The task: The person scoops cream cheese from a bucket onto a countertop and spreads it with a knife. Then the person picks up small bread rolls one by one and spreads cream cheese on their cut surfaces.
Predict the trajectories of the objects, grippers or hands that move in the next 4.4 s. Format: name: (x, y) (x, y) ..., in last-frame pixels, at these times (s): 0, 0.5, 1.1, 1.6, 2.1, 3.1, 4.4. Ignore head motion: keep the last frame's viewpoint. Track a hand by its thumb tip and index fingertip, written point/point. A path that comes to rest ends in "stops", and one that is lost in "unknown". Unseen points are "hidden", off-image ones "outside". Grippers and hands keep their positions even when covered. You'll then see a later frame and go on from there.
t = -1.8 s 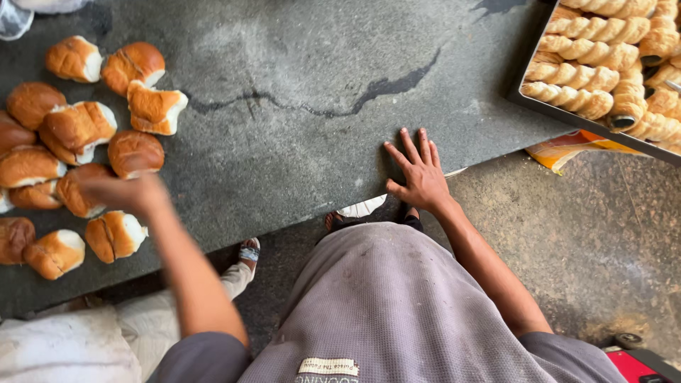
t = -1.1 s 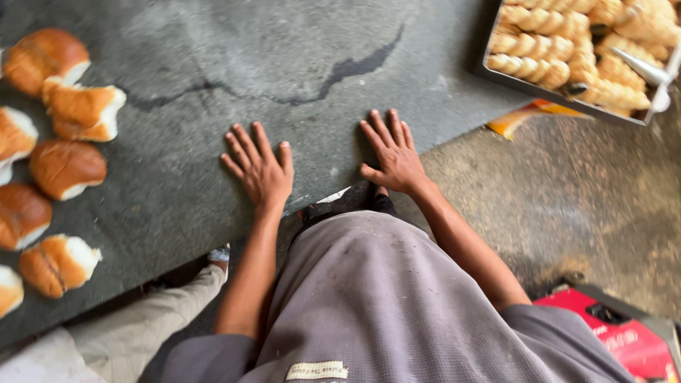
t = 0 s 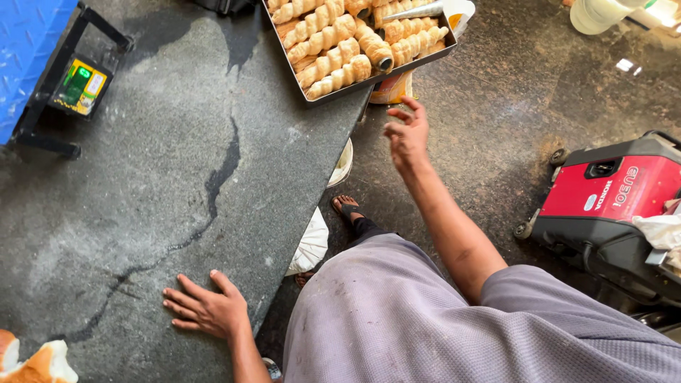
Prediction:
long spreading knife with red handle: hidden hidden hidden (111, 251) (133, 255) (486, 198) (379, 140)
left hand: (213, 273)/(177, 277) (212, 272)/(176, 278) (201, 267)/(166, 271) (208, 270)/(173, 274) (186, 286)/(151, 293) (386, 239)/(373, 225) (416, 175)/(416, 170)
right hand: (388, 128)/(404, 99) (443, 43)/(455, 56) (444, 58)/(460, 65) (418, 123)/(422, 103) (348, 170)/(348, 147) (463, 216)/(468, 200) (379, 147)/(375, 144)

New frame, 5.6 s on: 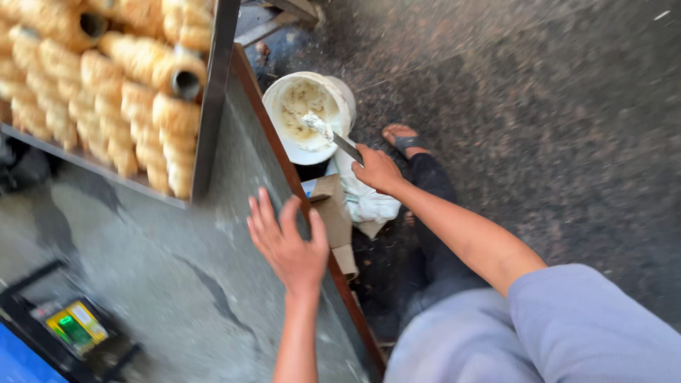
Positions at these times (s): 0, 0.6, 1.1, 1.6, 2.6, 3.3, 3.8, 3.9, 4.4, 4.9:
long spreading knife with red handle: (343, 145) (263, 357) (271, 332) (354, 357) (354, 167) (362, 140) (381, 125) (385, 122) (407, 107) (409, 100)
white bucket of cream cheese: (306, 116) (306, 116) hidden hidden hidden (381, 97) (388, 101) (398, 100) (414, 95) (414, 95)
left hand: (309, 211)/(292, 200) outside outside outside (265, 331)/(228, 358) (249, 329)/(212, 348) (257, 334)/(223, 345) (263, 332)/(231, 341) (331, 255)/(307, 234) (352, 259)/(317, 241)
right hand: (356, 164)/(359, 147) (335, 381)/(309, 362) (338, 343)/(317, 333) (406, 378)/(377, 365) (371, 166)/(355, 165) (354, 160)/(349, 153) (405, 154)/(404, 149) (416, 154)/(420, 151) (420, 105)/(406, 98) (412, 100)/(415, 98)

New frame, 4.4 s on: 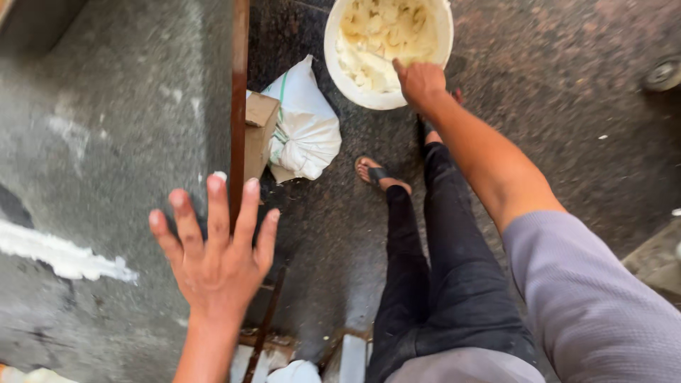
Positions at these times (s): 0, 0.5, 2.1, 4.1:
long spreading knife with red handle: (392, 70) (390, 63) (168, 251) (377, 97)
left hand: (268, 219)/(250, 181) (293, 231)/(259, 195) (135, 331)/(100, 339) (266, 289)/(228, 291)
right hand: (406, 78)/(395, 60) (394, 65)/(395, 65) (236, 272)/(201, 253) (381, 114)/(384, 103)

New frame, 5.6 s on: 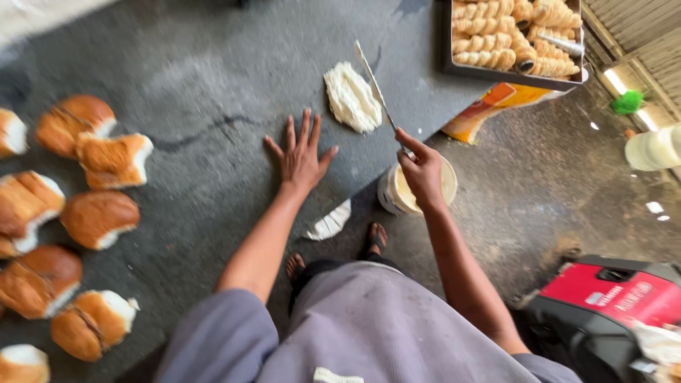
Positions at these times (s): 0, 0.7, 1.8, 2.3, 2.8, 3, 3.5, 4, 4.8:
long spreading knife with red handle: (385, 110) (343, 143) (460, 229) (444, 216) (428, 208) (446, 218) (497, 202) (449, 163) (401, 161)
left hand: (335, 149)/(314, 117) (285, 165)/(265, 144) (279, 159)/(260, 146) (284, 156)/(264, 141) (284, 157)/(265, 142) (282, 156)/(264, 142) (394, 157)/(400, 136) (445, 112)/(452, 89) (402, 136)/(405, 117)
right hand: (399, 154)/(398, 131) (369, 182)/(354, 161) (463, 233)/(461, 224) (449, 229)/(443, 217) (435, 243)/(431, 228) (448, 243)/(445, 228) (497, 223)/(493, 219) (453, 179)/(455, 174) (395, 158)/(392, 161)

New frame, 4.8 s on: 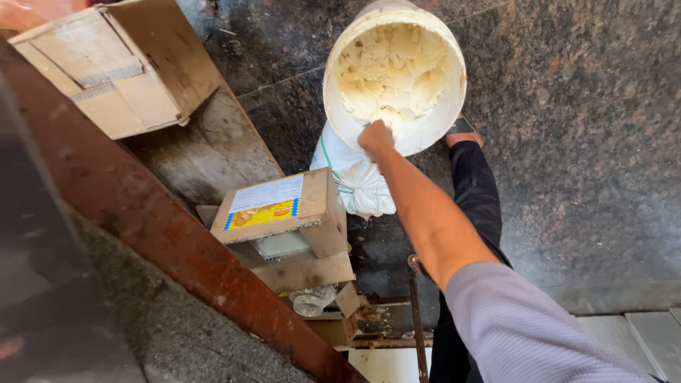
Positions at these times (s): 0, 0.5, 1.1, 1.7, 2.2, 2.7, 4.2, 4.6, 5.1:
long spreading knife with red handle: (383, 122) (364, 143) (382, 296) outside outside outside (409, 116) (387, 258) outside
left hand: (296, 336)/(260, 358) (279, 380)/outside outside outside outside outside outside outside outside
right hand: (372, 134)/(373, 137) (363, 152)/(368, 135) (381, 315)/(382, 290) outside outside outside (415, 134)/(418, 110) (397, 279)/(395, 250) outside

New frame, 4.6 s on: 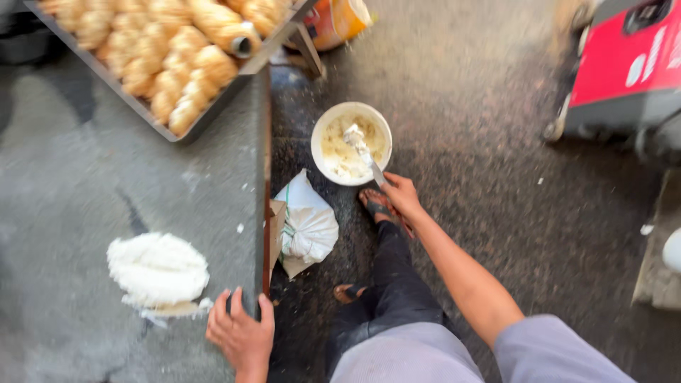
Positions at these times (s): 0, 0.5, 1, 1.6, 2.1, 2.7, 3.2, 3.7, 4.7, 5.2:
long spreading knife with red handle: (377, 173) (261, 309) (220, 300) (226, 326) (254, 300) (226, 325) (218, 284) (221, 293) (225, 331) (198, 336)
left hand: (261, 296)/(238, 291) (225, 363)/(195, 366) outside outside outside outside outside outside outside outside
right hand: (383, 184)/(381, 173) (298, 345)/(285, 307) (268, 307)/(246, 296) (234, 339)/(235, 321) (285, 318)/(259, 293) (244, 341)/(230, 314) (237, 292)/(228, 283) (239, 297)/(238, 284) (220, 334)/(211, 323) (214, 339)/(208, 326)

